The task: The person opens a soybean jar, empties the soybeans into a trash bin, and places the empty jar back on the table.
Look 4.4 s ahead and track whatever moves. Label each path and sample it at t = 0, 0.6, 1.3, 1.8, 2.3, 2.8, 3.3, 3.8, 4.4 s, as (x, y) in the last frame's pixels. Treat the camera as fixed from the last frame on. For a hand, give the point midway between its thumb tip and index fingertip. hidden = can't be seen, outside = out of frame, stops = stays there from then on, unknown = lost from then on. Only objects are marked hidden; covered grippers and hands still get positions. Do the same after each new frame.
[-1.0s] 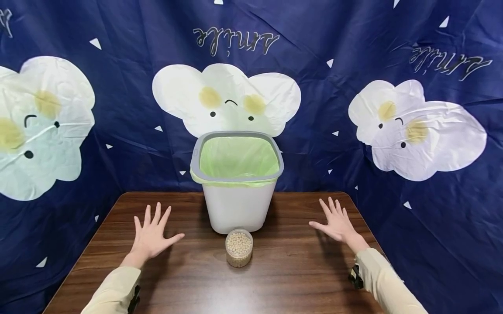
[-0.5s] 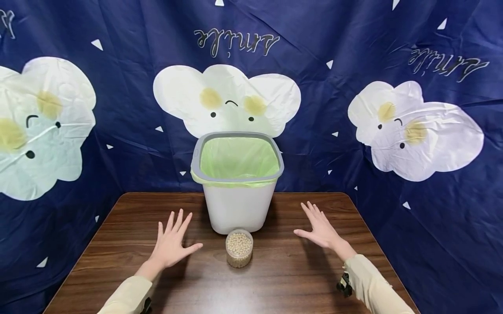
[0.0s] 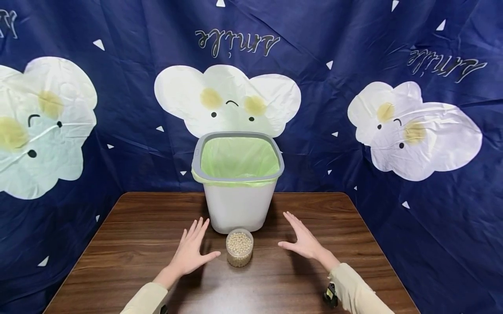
clear plastic jar: (240, 249) (240, 249) (240, 249) (239, 248) (239, 248) (243, 239) (244, 229) (246, 221) (248, 221)
round clear plastic lid: (240, 242) (240, 242) (240, 242) (239, 242) (239, 242) (241, 232) (242, 222) (242, 214) (243, 215)
yellow soybeans: (240, 246) (240, 246) (240, 246) (239, 246) (239, 245) (242, 236) (244, 225) (244, 218) (246, 218)
left hand: (207, 237) (219, 242) (226, 244) (228, 246) (226, 245) (228, 236) (228, 226) (228, 217) (231, 216)
right hand: (275, 229) (252, 244) (240, 249) (235, 248) (234, 248) (238, 238) (240, 228) (240, 219) (242, 219)

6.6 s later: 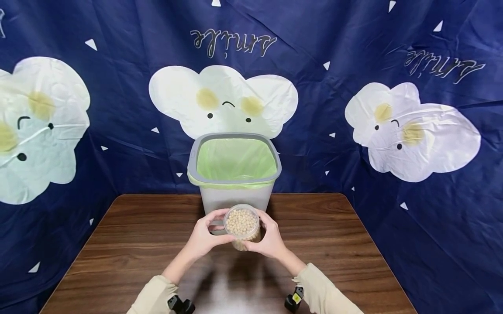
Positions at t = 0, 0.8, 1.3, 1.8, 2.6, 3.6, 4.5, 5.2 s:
clear plastic jar: (243, 228) (244, 231) (243, 237) (245, 232) (244, 232) (244, 240) (243, 236) (244, 240)
round clear plastic lid: (241, 222) (242, 224) (242, 230) (243, 225) (242, 225) (241, 233) (242, 229) (242, 233)
yellow soybeans: (242, 225) (244, 227) (243, 234) (244, 228) (244, 229) (243, 237) (243, 232) (243, 237)
right hand: (238, 227) (240, 229) (240, 236) (241, 230) (240, 231) (240, 238) (239, 235) (240, 239)

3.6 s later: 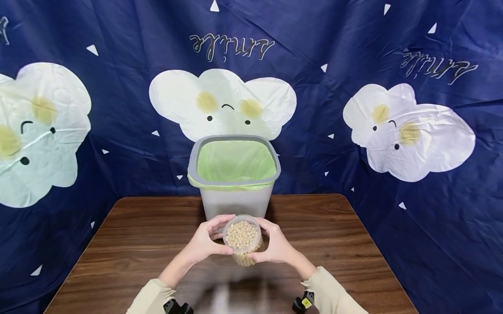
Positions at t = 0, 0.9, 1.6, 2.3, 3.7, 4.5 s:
clear plastic jar: (244, 241) (243, 236) (244, 241) (245, 232) (260, 230) (262, 230)
round clear plastic lid: (241, 234) (242, 229) (242, 233) (242, 222) (189, 227) (178, 247)
yellow soybeans: (243, 237) (243, 233) (243, 237) (244, 229) (259, 226) (262, 226)
left hand: (227, 234) (227, 232) (228, 234) (228, 225) (174, 231) (165, 248)
right hand: (240, 239) (239, 236) (240, 240) (240, 231) (256, 228) (259, 228)

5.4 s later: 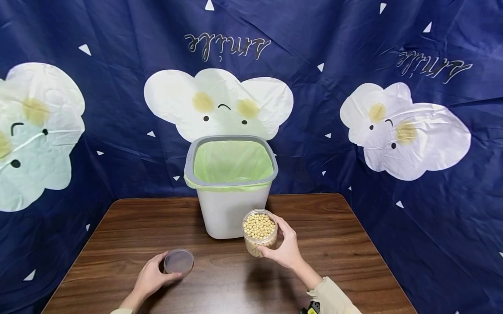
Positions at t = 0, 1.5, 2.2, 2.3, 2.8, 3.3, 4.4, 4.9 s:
clear plastic jar: (260, 233) (261, 230) (267, 221) (270, 219) (289, 192) (294, 172) (283, 151) (280, 150)
yellow soybeans: (259, 229) (260, 227) (267, 218) (269, 215) (289, 188) (292, 169) (279, 152) (274, 152)
left hand: (166, 264) (173, 190) (186, 172) stops
right hand: (256, 231) (257, 229) (264, 220) (267, 217) (287, 191) (290, 171) (278, 152) (275, 149)

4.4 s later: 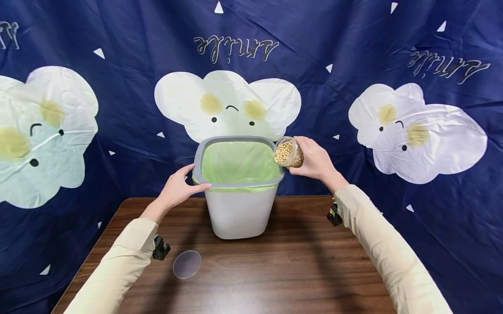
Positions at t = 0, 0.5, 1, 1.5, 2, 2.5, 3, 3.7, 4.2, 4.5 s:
clear plastic jar: (290, 153) (287, 152) (286, 149) (287, 147) (286, 145) (286, 144) (286, 142) (284, 138) stops
yellow soybeans: (286, 154) (281, 153) (278, 153) (278, 152) (276, 151) (277, 152) (278, 151) (273, 153) (269, 160) hidden
right hand: (286, 153) (283, 150) (281, 148) (282, 146) (280, 145) (280, 145) (280, 143) (276, 140) (275, 138) (273, 136)

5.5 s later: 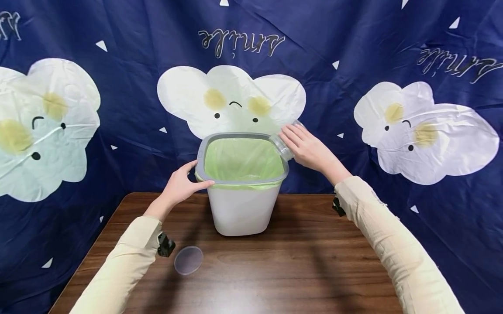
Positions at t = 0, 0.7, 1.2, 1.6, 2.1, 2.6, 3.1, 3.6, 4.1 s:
clear plastic jar: (288, 142) (306, 147) (315, 160) (324, 171) (324, 189) (317, 208) (306, 226) (301, 237) (302, 237)
right hand: (281, 140) (300, 149) (313, 160) (322, 171) (321, 190) (313, 210) (303, 226) (298, 238) (299, 238)

